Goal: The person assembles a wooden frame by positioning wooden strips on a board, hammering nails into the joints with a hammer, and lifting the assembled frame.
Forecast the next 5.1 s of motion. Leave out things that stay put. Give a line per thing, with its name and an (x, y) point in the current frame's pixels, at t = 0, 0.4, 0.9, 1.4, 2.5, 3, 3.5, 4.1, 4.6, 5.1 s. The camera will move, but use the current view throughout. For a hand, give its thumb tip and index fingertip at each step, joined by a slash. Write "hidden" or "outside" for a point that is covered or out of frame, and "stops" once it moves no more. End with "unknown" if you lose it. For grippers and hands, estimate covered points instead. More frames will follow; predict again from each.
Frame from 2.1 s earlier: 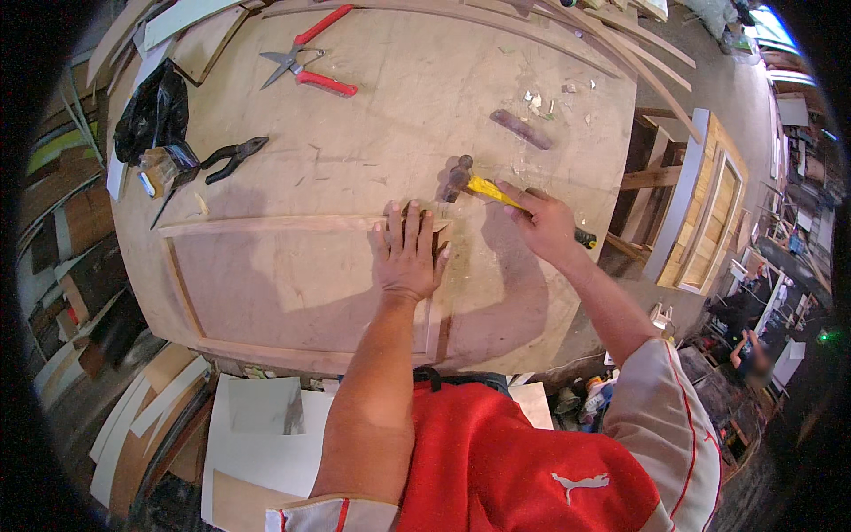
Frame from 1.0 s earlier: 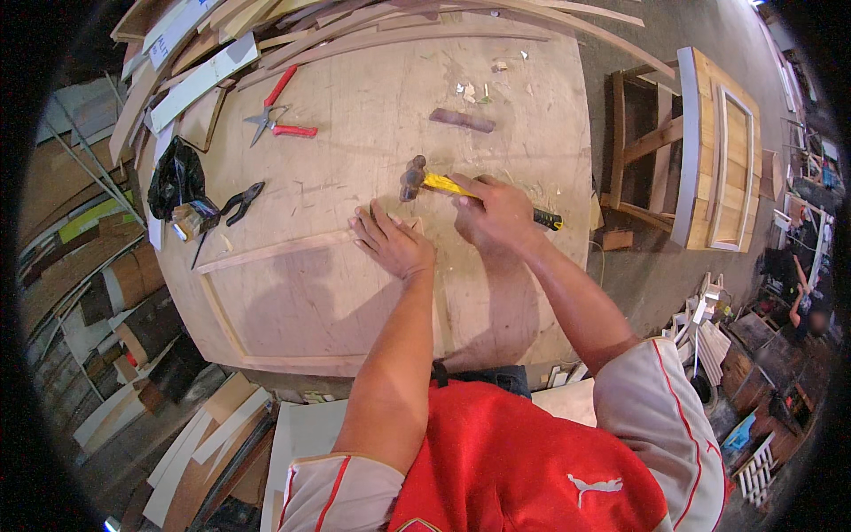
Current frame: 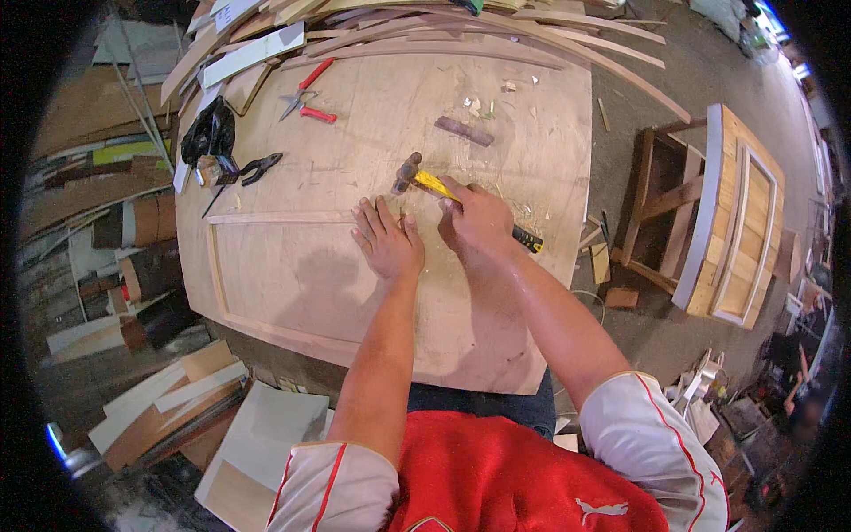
hammer with yellow and black handle: (457, 199) (454, 198) (457, 202) (477, 196) (478, 205) (478, 205) (478, 205) (478, 205) (478, 205) (482, 192)
left hand: (407, 217)/(377, 200) (415, 219)/(375, 200) (427, 225)/(390, 209) (418, 217)/(393, 201) (416, 228)/(398, 207) (408, 220)/(393, 203) (416, 223)/(398, 203) (423, 225)/(390, 201) (411, 227)/(395, 210) (413, 230)/(398, 213)
right hand: (450, 203)/(445, 180) (452, 205)/(449, 181) (454, 210)/(449, 185) (475, 205)/(484, 190) (402, 362)/(397, 345) (403, 361)/(399, 340) (409, 361)/(410, 340) (408, 362)/(404, 343) (447, 295)/(453, 271) (496, 213)/(489, 185)

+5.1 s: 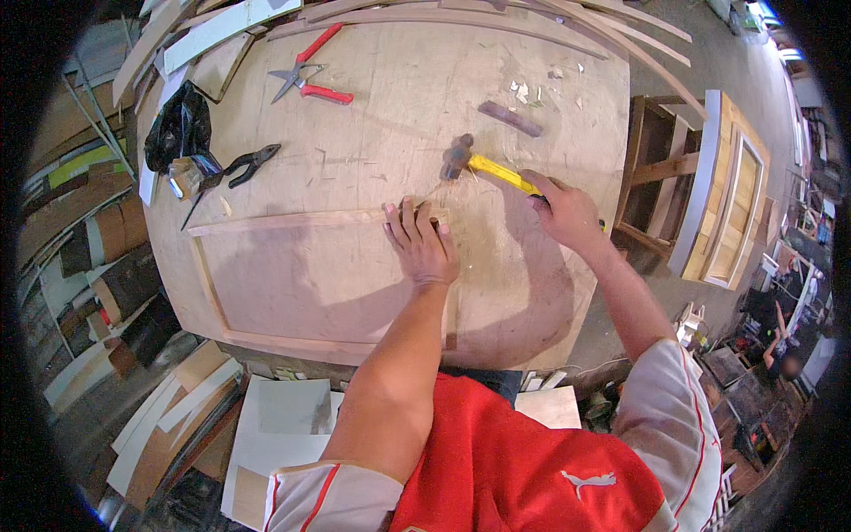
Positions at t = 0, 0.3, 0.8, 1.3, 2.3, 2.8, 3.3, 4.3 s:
hammer with yellow and black handle: (521, 184) (519, 177) (514, 180) (513, 181) (513, 194) (514, 189) (529, 167) (529, 167)
left hand: (444, 224)/(423, 204) (445, 227)/(424, 205) (450, 225)/(427, 205) (446, 225)/(425, 203) (447, 224)/(425, 203) (446, 225)/(423, 204) (452, 221)/(428, 199) (428, 213)/(417, 191)
right hand: (533, 203)/(526, 174) (533, 196)/(518, 167) (532, 199)/(518, 171) (530, 198)/(514, 169) (531, 209)/(510, 183) (533, 204)/(512, 176) (451, 181)/(451, 166) (482, 232)/(488, 231)

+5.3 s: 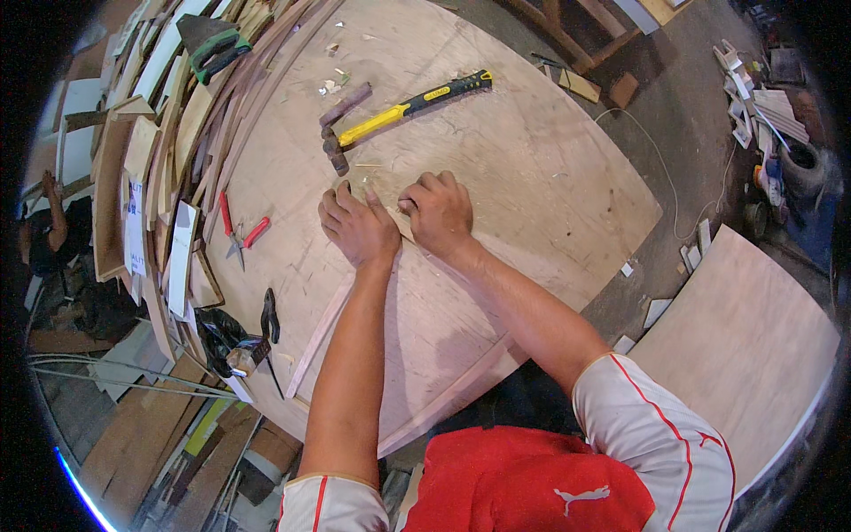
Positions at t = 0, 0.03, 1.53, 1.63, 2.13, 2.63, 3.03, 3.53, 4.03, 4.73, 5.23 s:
hammer with yellow and black handle: (402, 110) (402, 110) (402, 110) (402, 110) (443, 126) (497, 212) (471, 232) (465, 234) stops
left hand: (372, 194)/(343, 183) (372, 194)/(342, 183) (373, 195)/(344, 185) (371, 195)/(343, 185) (370, 197)/(342, 189) (358, 209)/(333, 212) stops
right hand: (404, 206)/(408, 204) (404, 206)/(407, 204) (411, 202)/(414, 182) (419, 165)/(421, 139) (464, 144)/(476, 133) (518, 255)/(521, 219) (492, 277)/(491, 236) (490, 283)/(486, 241) stops

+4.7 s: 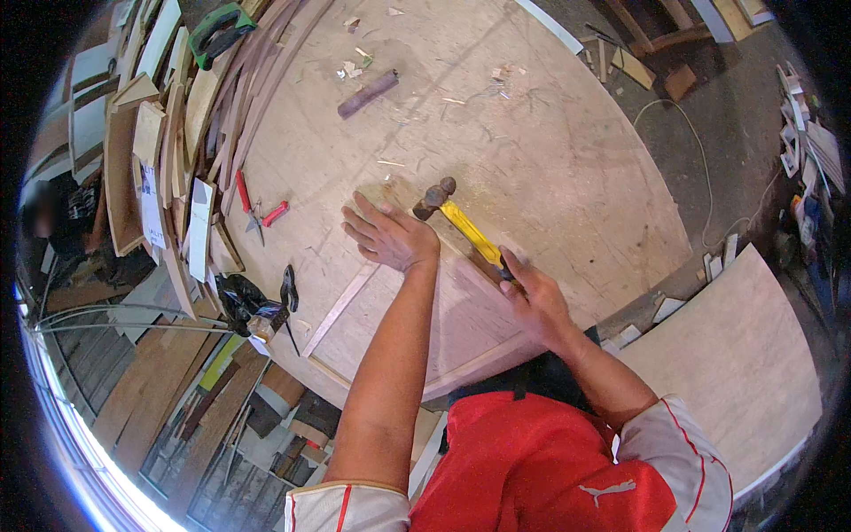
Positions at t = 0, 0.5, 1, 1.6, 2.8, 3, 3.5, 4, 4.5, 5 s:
hammer with yellow and black handle: (479, 242) (481, 238) (484, 237) (533, 193) (561, 194) stops
right hand: (508, 285)/(508, 244) (506, 285)/(504, 245) (508, 284)/(506, 243) (558, 247)/(563, 215) (541, 319)/(546, 296) (541, 317)/(545, 299) (535, 320)/(539, 300) (396, 311)/(392, 302) (341, 256)/(340, 249) (488, 283)/(489, 277)

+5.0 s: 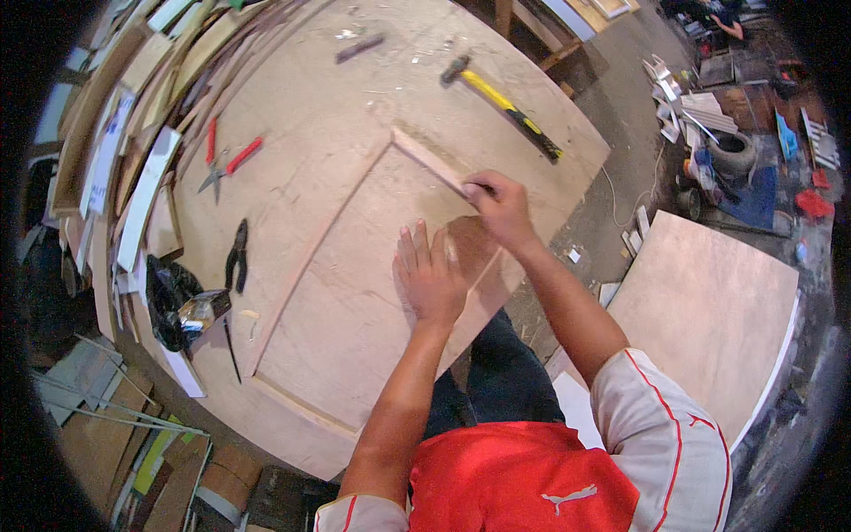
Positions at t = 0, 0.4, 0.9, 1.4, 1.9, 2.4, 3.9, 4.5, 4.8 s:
left hand: (447, 256)/(433, 228) (492, 230)/(478, 202) stops
right hand: (464, 190)/(463, 188) (513, 219)/(510, 217) (501, 223)/(500, 223) (504, 227)/(505, 226) (508, 227)/(507, 226) unknown

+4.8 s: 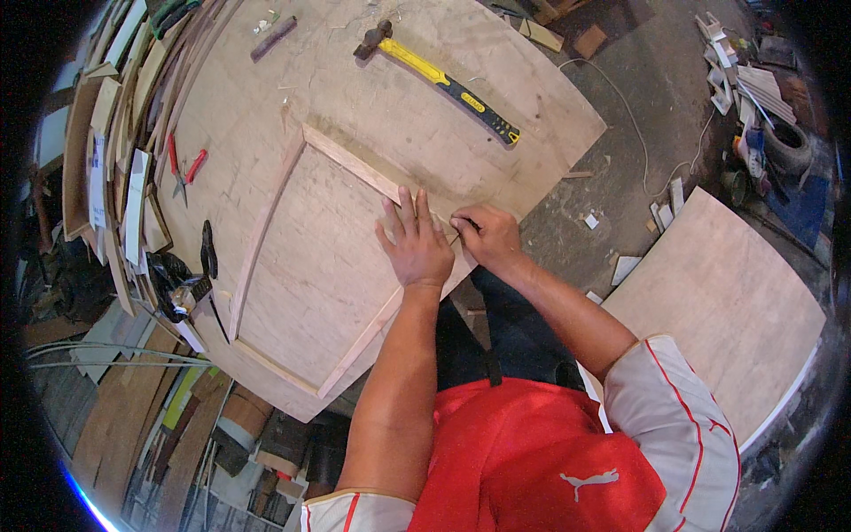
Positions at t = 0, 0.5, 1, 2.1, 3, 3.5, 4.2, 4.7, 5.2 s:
hammer with yellow and black handle: (437, 77) (442, 73) (523, 192) (522, 208) (522, 209) (518, 218) (520, 229) (513, 238) (503, 170)
right hand: (456, 221)/(458, 213) (466, 104)/(477, 80) (557, 213)/(545, 186) (550, 230)/(541, 203) (547, 240)/(538, 212) (546, 242)/(538, 212) (547, 253)/(543, 224) (542, 267)/(538, 238) (530, 209)/(536, 189)

